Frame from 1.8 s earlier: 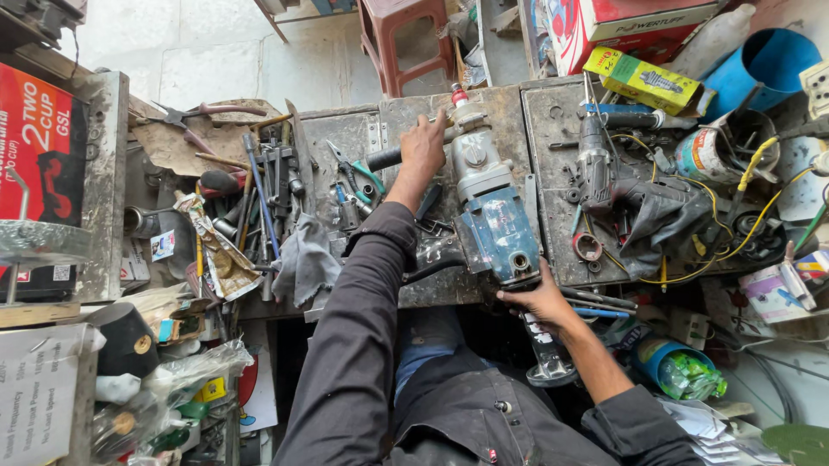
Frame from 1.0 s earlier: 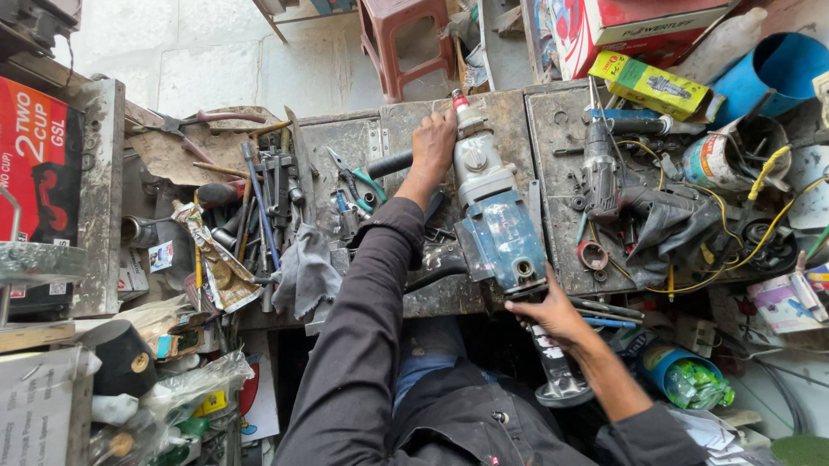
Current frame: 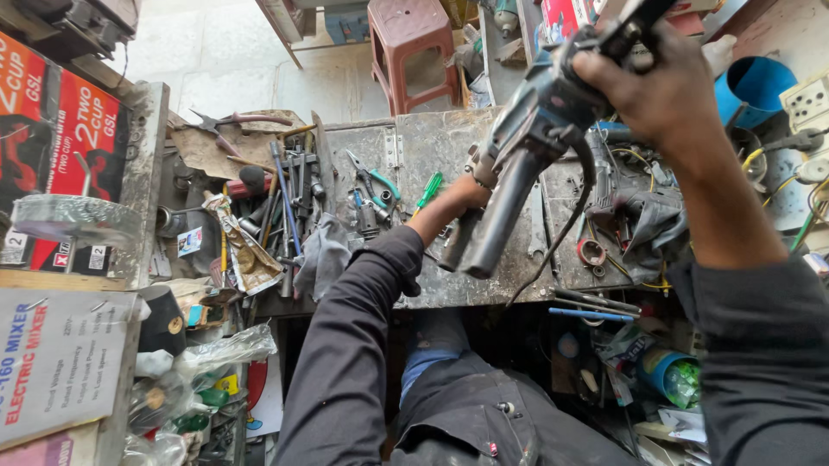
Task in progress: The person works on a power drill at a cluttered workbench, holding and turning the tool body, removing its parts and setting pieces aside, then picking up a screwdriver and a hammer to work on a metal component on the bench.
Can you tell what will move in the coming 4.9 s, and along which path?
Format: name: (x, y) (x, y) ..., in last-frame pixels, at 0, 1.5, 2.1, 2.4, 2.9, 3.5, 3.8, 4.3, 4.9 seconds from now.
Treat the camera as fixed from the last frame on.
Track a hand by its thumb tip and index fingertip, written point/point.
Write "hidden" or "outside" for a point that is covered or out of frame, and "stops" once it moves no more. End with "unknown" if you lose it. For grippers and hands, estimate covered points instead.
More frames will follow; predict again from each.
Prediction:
blue drill motor housing with handle and chest brace: (551, 106) (516, 89) (560, 87) (586, 85) (710, 46) (608, 150) (569, 176) (548, 194) (533, 189)
silver drill gearbox with black side handle: (490, 166) (471, 121) (502, 139) (510, 146) (520, 152) (490, 142) (490, 141) (483, 140) (473, 138)
motor armature with fan: hidden hidden hidden hidden (555, 119) (509, 96) (508, 94) (490, 88) (469, 92)
left hand: (494, 191)/(490, 193) (526, 159)/(467, 89) (538, 164)/(499, 93) (547, 169)/(499, 95) (547, 176)/(509, 101) (516, 165)/(484, 99) (514, 165)/(490, 103) (501, 159)/(486, 109) (490, 162)/(466, 100)
right hand: (581, 64)/(603, 49) (511, 26)/(519, 23) outside outside outside (682, 70)/(704, 53) (613, 111)/(617, 113) (579, 139)/(577, 145) (552, 142)/(551, 145)

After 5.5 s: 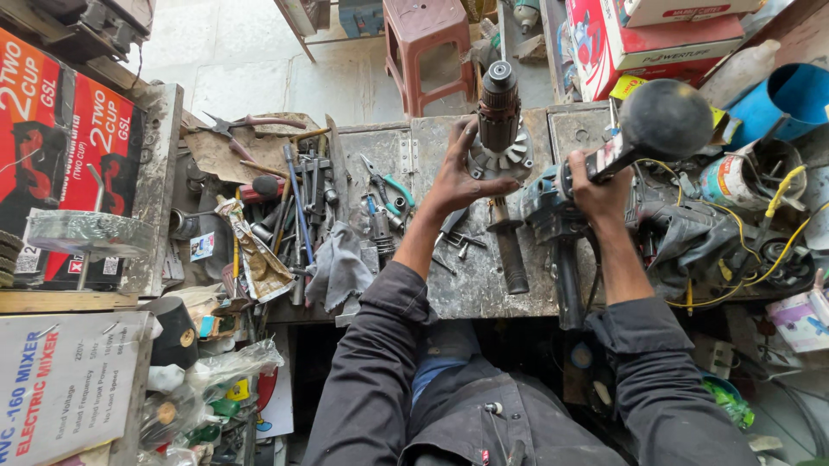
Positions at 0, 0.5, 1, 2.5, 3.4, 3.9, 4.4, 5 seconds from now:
blue drill motor housing with handle and chest brace: (554, 202) (562, 127) (549, 112) (538, 131) stops
silver drill gearbox with black side handle: (497, 162) (500, 166) (507, 163) (520, 174) (524, 199) (537, 231) (529, 255) (507, 237)
motor armature with fan: (499, 114) (506, 126) (514, 128) (551, 124) (559, 146) (564, 183) (530, 193) (481, 192)
left hand: (515, 187)/(494, 117) (515, 192)/(500, 121) (519, 192)/(507, 120) (538, 200)/(517, 115) (540, 227)/(526, 146) (542, 259)/(534, 164) (558, 233)/(537, 197) (522, 218)/(512, 196)
right hand: (577, 151)/(574, 154) (574, 80)/(579, 86) (527, 84)/(532, 86) (527, 147)/(546, 111) (530, 168)/(549, 137) (537, 207)/(558, 165) (540, 246)/(581, 176) (473, 266)/(523, 190)

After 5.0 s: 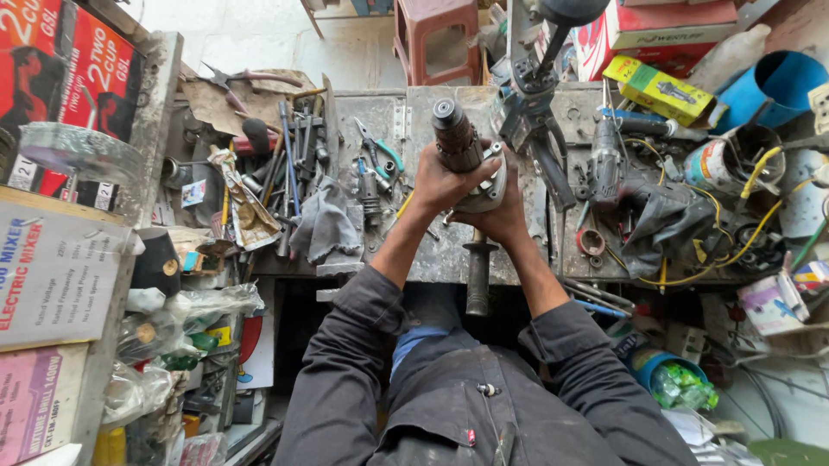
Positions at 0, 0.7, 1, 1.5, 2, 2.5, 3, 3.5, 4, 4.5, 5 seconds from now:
silver drill gearbox with black side handle: (482, 190) (493, 189) (485, 178) (495, 179) (493, 182) (504, 184) (499, 183) (500, 183) (503, 181) (508, 182) (530, 174)
motor armature with fan: (457, 140) (470, 122) (404, 82) (379, 146) (384, 141) (414, 127) (422, 134) (417, 143) stops
left hand: (495, 167)/(488, 148) (512, 144)/(506, 123) (460, 109)/(458, 89) (397, 137)/(408, 143) (408, 142)/(414, 143) (430, 144)/(409, 145) (425, 149)/(405, 137) (440, 160)/(427, 115) (501, 218)/(505, 135) (507, 221)/(511, 138) (528, 212)/(528, 131)
right hand: (448, 218)/(500, 145) (459, 208)/(493, 162) (456, 208)/(490, 161) (464, 210)/(483, 180) (463, 213)/(486, 181) (471, 218)/(496, 184) (465, 217)/(487, 185) (466, 215)/(489, 181) (475, 205)/(491, 168) (478, 207)/(499, 164) (489, 204)/(515, 158)

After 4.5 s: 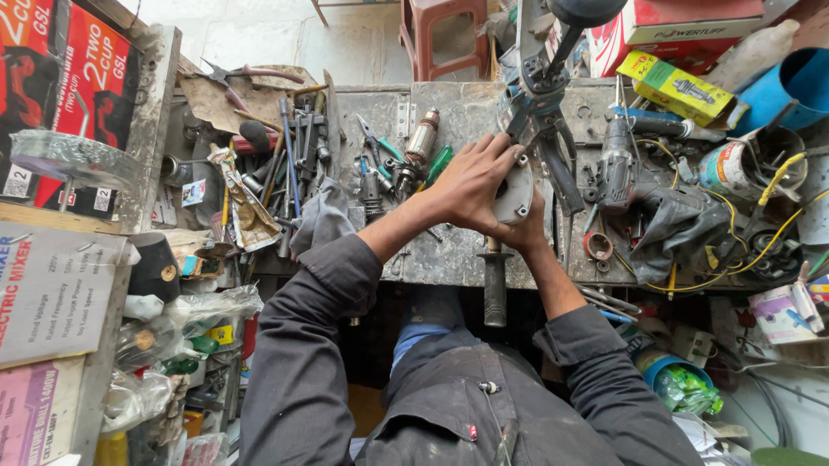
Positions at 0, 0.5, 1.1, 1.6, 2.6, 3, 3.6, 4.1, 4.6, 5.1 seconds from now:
silver drill gearbox with black side handle: (513, 190) (537, 182) (513, 171) (510, 191) (498, 200) (493, 199) (500, 211) (481, 183) (482, 184) (500, 191)
dark gray rag: (676, 225) (676, 225) (676, 225) (676, 225) (676, 225) (676, 225) (676, 225) (687, 224) (748, 225) (658, 194)
left hand: (511, 233)/(517, 147) (533, 222)/(535, 138) (507, 216)/(510, 128) (501, 231)/(501, 144) (503, 244)/(488, 161) (501, 242)/(483, 162) (502, 252)/(495, 169) (486, 222)/(477, 147) (484, 222)/(479, 147) (505, 231)/(499, 152)
right hand: (482, 214)/(504, 170) (493, 211)/(521, 163) (482, 201)/(495, 167) (481, 220)/(499, 182) (581, 234)/(593, 217) (478, 240)/(531, 180) (470, 239)/(518, 179) (662, 226)/(705, 206) outside (697, 208)/(701, 190)

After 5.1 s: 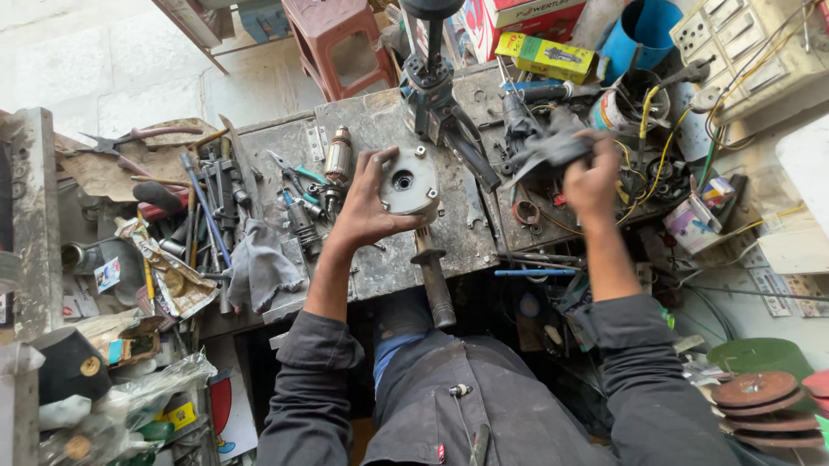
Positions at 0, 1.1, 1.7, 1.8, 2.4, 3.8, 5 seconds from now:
silver drill gearbox with black side handle: (408, 184) (405, 188) (400, 192) (400, 194) (403, 193) (427, 172) (443, 167)
dark gray rag: (551, 150) (509, 161) stops
claw hammer: hidden hidden hidden (616, 149) (623, 120) (446, 239) (444, 219)
left hand: (423, 220)/(396, 148) (420, 227)/(393, 156) (416, 233)/(388, 157) (416, 233)/(387, 157) (420, 231)/(391, 157) (430, 215)/(403, 138) (449, 193)/(411, 132)
right hand: (584, 154)/(581, 136) (581, 170)/(595, 148) (576, 168)/(606, 145) (579, 166)/(607, 142) (617, 145)/(635, 126) (454, 249)/(440, 229) (452, 238)/(448, 221)

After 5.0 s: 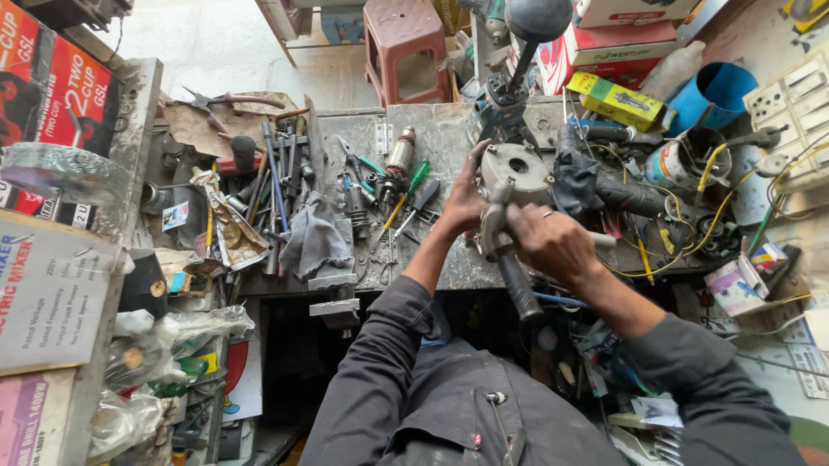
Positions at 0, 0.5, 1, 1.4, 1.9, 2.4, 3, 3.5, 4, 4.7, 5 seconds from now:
silver drill gearbox with black side handle: (514, 175) (512, 173) (510, 171) (506, 175) (493, 199) (483, 202) (482, 212) (487, 198) (471, 180) (478, 176) (479, 176)
claw hammer: (510, 220) (503, 261) (523, 220) (553, 215) (551, 219) (529, 208) (528, 227) (531, 224) (509, 239) (492, 261) (493, 248)
left hand: (515, 200)/(490, 138) (514, 206)/(491, 137) (513, 204)/(488, 137) (508, 211)/(485, 142) (484, 239)/(479, 153) (469, 242)/(465, 175) (475, 254)/(455, 186) (497, 237)/(449, 182) (485, 218)/(436, 174) (485, 213)/(437, 164) (483, 208)/(444, 172)
right hand: (514, 239)/(514, 222) (519, 237)/(514, 220) (523, 236)/(522, 216) (550, 219)/(563, 199) (548, 219)/(536, 219) (494, 232)/(514, 198) (484, 243)/(505, 213) (498, 226)/(501, 223) (509, 247)/(510, 233) (508, 244)/(502, 230) (501, 235)/(502, 224)

